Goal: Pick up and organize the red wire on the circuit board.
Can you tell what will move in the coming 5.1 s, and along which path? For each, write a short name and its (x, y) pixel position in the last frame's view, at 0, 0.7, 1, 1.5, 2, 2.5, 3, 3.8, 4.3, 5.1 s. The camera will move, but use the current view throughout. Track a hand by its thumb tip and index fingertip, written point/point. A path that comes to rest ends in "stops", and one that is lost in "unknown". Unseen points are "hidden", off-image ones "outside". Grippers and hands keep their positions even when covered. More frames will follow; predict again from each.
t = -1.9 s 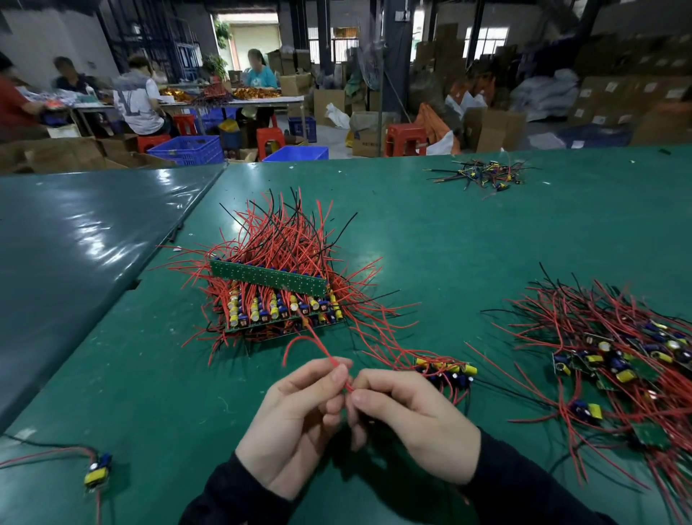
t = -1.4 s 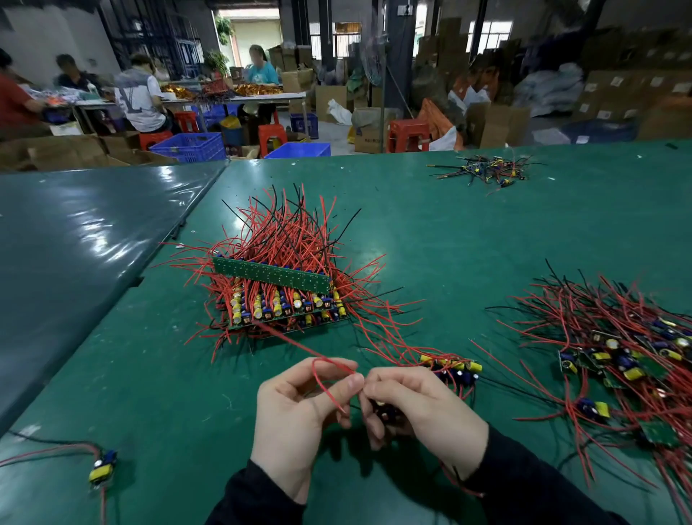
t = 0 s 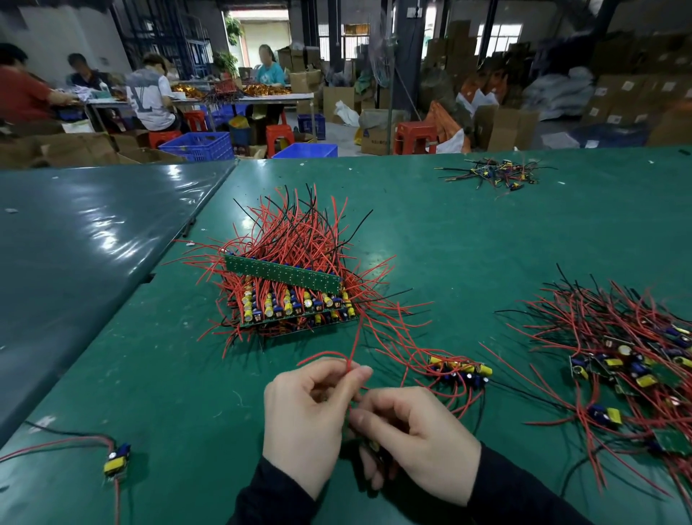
small circuit board with red and black wires: (374, 442) (391, 434) (387, 438) (392, 454) (416, 418) (384, 425) (387, 426) (385, 422) (389, 422) (379, 432)
left hand: (367, 364)/(365, 387) (333, 346)/(363, 330) (329, 344)/(354, 343) (348, 344)/(372, 346) (331, 353)/(342, 348) (347, 353)/(367, 371) (366, 385)/(375, 388) (339, 357)/(366, 366) (327, 348)/(354, 361) (320, 339)/(348, 348)
right hand: (348, 411)/(357, 438) (358, 391)/(363, 420) (353, 397)/(340, 419) (347, 400)/(350, 432) (386, 353)/(378, 384) (356, 400)/(380, 432) (358, 408)/(360, 421) (353, 408)/(372, 431) (356, 405)/(367, 420) (347, 411)/(367, 456)

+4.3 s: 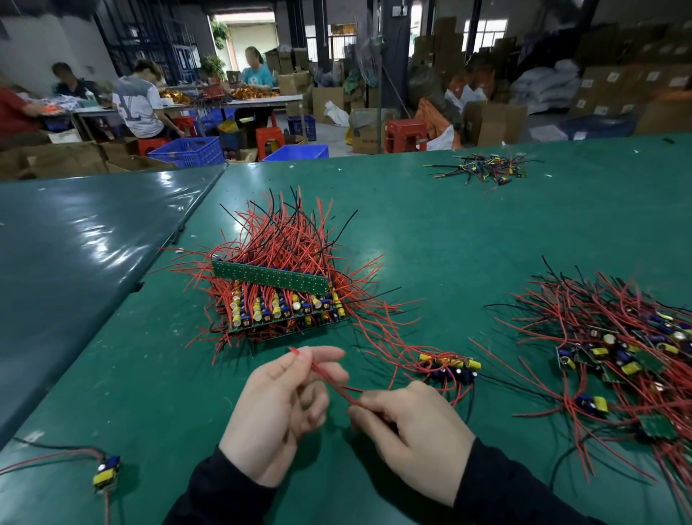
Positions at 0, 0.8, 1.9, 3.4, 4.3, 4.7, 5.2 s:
small circuit board with red and black wires: (378, 422) (369, 433) (371, 422) (357, 419) (379, 357) (391, 358) (389, 363)
left hand: (314, 351)/(342, 362) (308, 342)/(336, 350) (343, 381)/(355, 359) (233, 333)/(259, 331) (382, 403)/(389, 404) (364, 390)/(377, 409) (375, 386)/(380, 366)
right hand: (345, 407)/(357, 421) (336, 413)/(356, 457) (343, 397)/(352, 443) (337, 432)/(331, 422) (389, 343)/(371, 340) (373, 370)/(361, 366) (383, 355)/(360, 348)

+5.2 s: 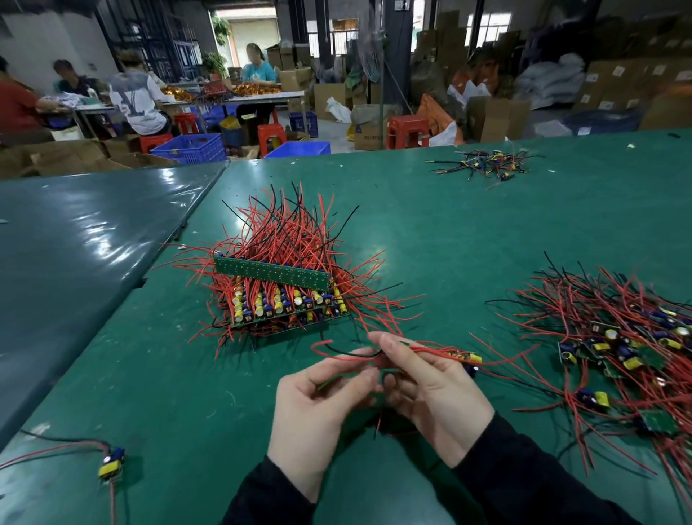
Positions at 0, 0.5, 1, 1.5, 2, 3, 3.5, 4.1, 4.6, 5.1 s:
small circuit board with red and black wires: (389, 357) (379, 362) (328, 353) (362, 385) (357, 393) (375, 437) (386, 410) (386, 430) (382, 433) (393, 440)
left hand: (376, 379)/(381, 360) (373, 370)/(379, 351) (321, 344)/(329, 348) (356, 370)/(364, 357) (354, 374)/(357, 358) (357, 375)/(369, 391) (334, 369)/(356, 349) (339, 364)/(344, 355) (333, 363)/(340, 353) (328, 345)/(308, 343)
right hand: (384, 349)/(361, 342) (377, 355)/(353, 339) (382, 341)/(358, 339) (344, 388)/(338, 405) (346, 400)/(331, 416) (341, 417)/(342, 446) (354, 378)/(363, 411) (346, 410)/(360, 448) (340, 407)/(359, 443) (351, 415)/(369, 451)

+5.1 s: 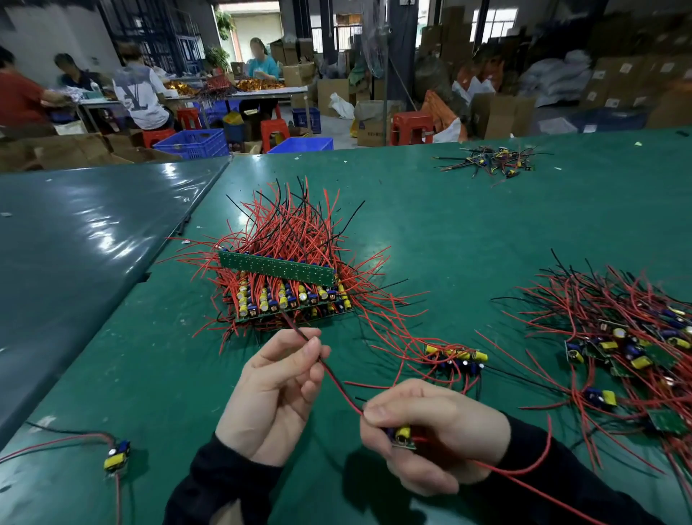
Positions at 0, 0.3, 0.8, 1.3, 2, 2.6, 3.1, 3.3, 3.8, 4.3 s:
small circuit board with red and black wires: (401, 436) (387, 445) (388, 442) (388, 440) (388, 413) (390, 412) (383, 418) (381, 425) (376, 425) (478, 381)
left hand: (336, 340)/(315, 339) (323, 347)/(324, 341) (317, 344)/(308, 333) (298, 332)/(297, 330) (362, 382)/(372, 375) (329, 344)/(339, 342) (318, 345)/(315, 340) (296, 335)/(294, 334) (280, 327)/(279, 329) (288, 315)/(300, 304)
right hand: (358, 411)/(377, 446) (351, 421)/(364, 454) (348, 417)/(362, 453) (347, 417)/(365, 453) (352, 380)/(362, 414) (351, 387)/(370, 418) (345, 394)/(364, 427) (343, 400)/(361, 434) (345, 396)/(358, 434) (457, 356)/(459, 366)

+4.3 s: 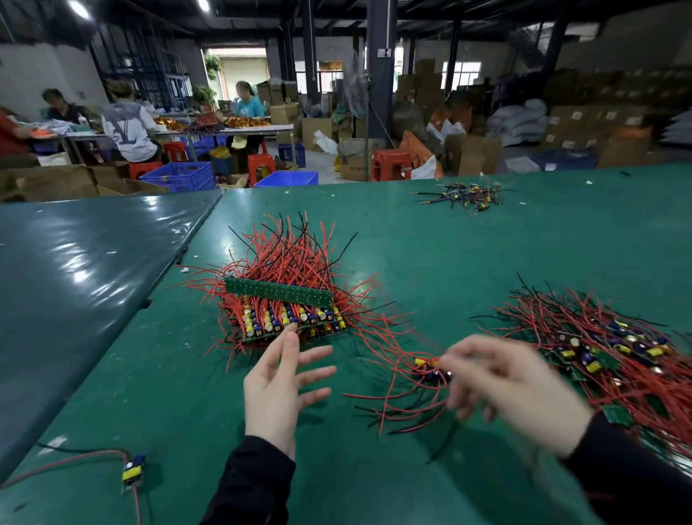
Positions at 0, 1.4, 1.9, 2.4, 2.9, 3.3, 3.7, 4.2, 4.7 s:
small circuit board with red and black wires: hidden (357, 375) (366, 401) (358, 391) (261, 338) (366, 367) (375, 381) (382, 417) (391, 403)
short strip of wired circuit boards: (435, 369) (388, 377) (403, 395) (407, 370) (434, 373) (438, 374) (443, 375) (451, 376) (451, 376)
left hand: (295, 334)/(305, 324) (359, 388)/(364, 388) unknown
right hand: (441, 364)/(444, 372) (379, 393)/(375, 383) (381, 405)/(374, 402) (389, 387)/(385, 380) (410, 387)/(416, 386) (386, 379)/(375, 367) (371, 394)/(367, 382) (384, 424)/(383, 433) (389, 414)/(386, 411)

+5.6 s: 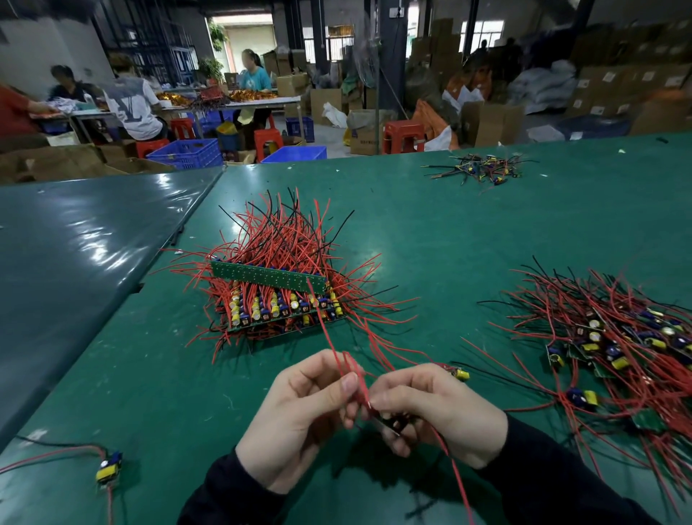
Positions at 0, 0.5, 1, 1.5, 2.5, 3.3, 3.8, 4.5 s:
small circuit board with red and black wires: (394, 419) (388, 415) (388, 419) (395, 416) (396, 412) (396, 412) (397, 409) (398, 403)
left hand: (375, 389)/(366, 382) (370, 390)/(372, 381) (359, 373)/(362, 365) (373, 390)/(356, 384) (319, 351)/(330, 364) (311, 328)/(314, 361) (303, 328)/(296, 358) (287, 350)/(277, 364)
right hand: (368, 408)/(368, 425) (364, 391)/(370, 409) (362, 391)/(368, 411) (368, 392)/(378, 413) (357, 398)/(369, 419) (357, 402)/(366, 421) (360, 399)/(369, 416) (364, 396)/(375, 412)

